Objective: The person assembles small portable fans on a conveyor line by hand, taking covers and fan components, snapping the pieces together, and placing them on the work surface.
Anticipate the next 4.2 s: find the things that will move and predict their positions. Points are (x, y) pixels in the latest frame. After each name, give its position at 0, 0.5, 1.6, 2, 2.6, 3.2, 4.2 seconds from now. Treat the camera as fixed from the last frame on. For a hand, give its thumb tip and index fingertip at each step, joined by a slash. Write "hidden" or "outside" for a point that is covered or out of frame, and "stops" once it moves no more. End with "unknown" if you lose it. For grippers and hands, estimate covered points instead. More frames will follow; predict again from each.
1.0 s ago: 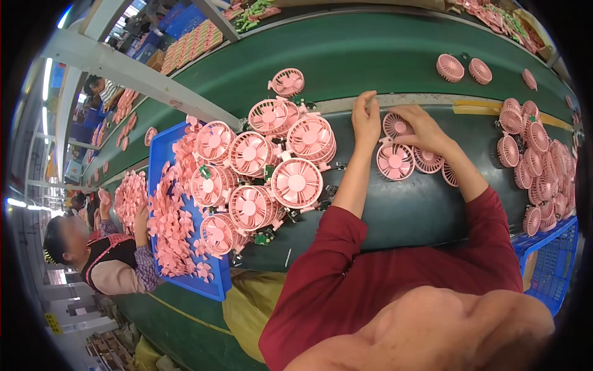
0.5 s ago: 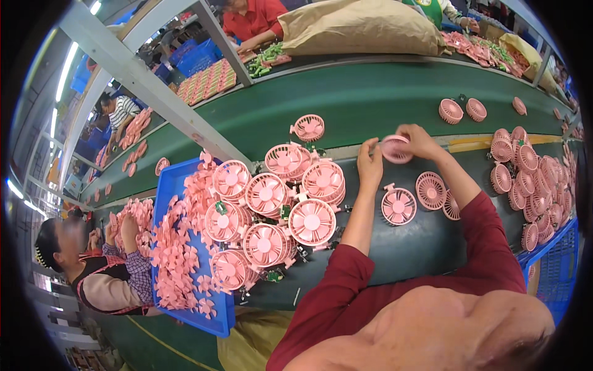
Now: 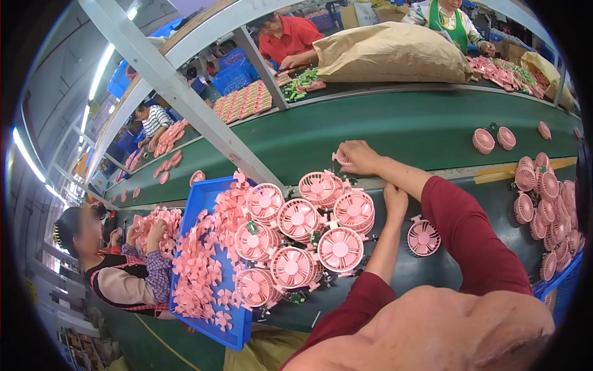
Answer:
pink fan housing with blades and circuit board: (343, 160) (362, 154) (397, 169) (445, 148) (461, 138) stops
round pink fan grille cover: (347, 156) (361, 150) (397, 164) (446, 143) (462, 134) stops
pink fan housing with blades and circuit board: (423, 237) (423, 237) (423, 237) (423, 237) (423, 237) (418, 230) (415, 246)
round pink fan grille cover: (456, 220) (456, 220) (456, 220) (456, 220) (456, 222) (476, 222) (429, 245)
left hand: (402, 177)/(397, 171) (392, 174)/(386, 164) (407, 172)/(399, 161) (437, 189)/(424, 167) (407, 225)/(403, 220) (402, 214)/(403, 210) (389, 216)/(402, 209)
right hand: (344, 166)/(345, 152) (358, 162)/(354, 142) (415, 171)/(404, 160) (446, 150)/(452, 135) (443, 233)/(444, 202) (460, 213)/(467, 197) (398, 247)/(399, 220)

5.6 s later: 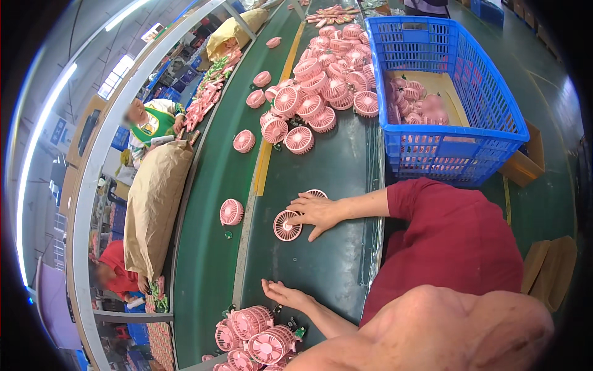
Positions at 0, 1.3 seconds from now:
round pink fan grille cover: (287, 225) (255, 336)
left hand: (269, 287)/(263, 281) (282, 256)/(270, 259)
right hand: (310, 238)/(290, 222) (258, 330)/(235, 327)

